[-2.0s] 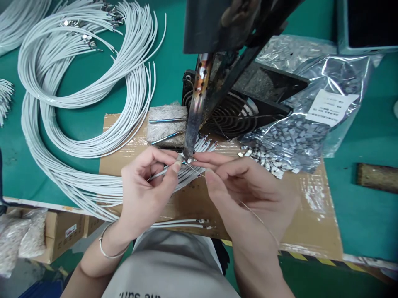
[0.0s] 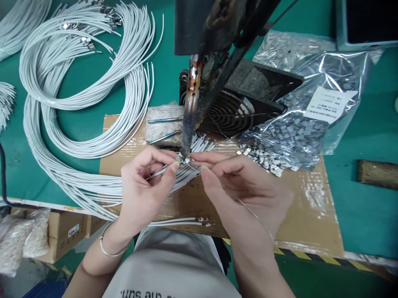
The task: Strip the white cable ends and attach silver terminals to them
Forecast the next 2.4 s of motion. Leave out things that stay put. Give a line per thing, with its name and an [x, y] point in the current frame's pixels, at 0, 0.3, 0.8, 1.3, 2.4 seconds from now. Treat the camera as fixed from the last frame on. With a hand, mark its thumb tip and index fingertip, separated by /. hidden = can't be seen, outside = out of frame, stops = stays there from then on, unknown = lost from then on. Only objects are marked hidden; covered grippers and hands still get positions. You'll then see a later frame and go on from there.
white cable with silver terminal: [158, 173] [158, 173] [157, 173] [158, 173] [166, 200]
thin solder wire: [240, 201] [240, 201] [240, 201] [239, 200] [264, 187]
left hand: [179, 163]/[176, 169] [179, 163]/[177, 169] [179, 163]/[177, 169] [181, 164]/[178, 170] [184, 195]/[184, 203]
right hand: [197, 169]/[206, 182] [198, 170]/[205, 182] [198, 167]/[204, 181] [199, 169]/[204, 181] [292, 167]/[278, 180]

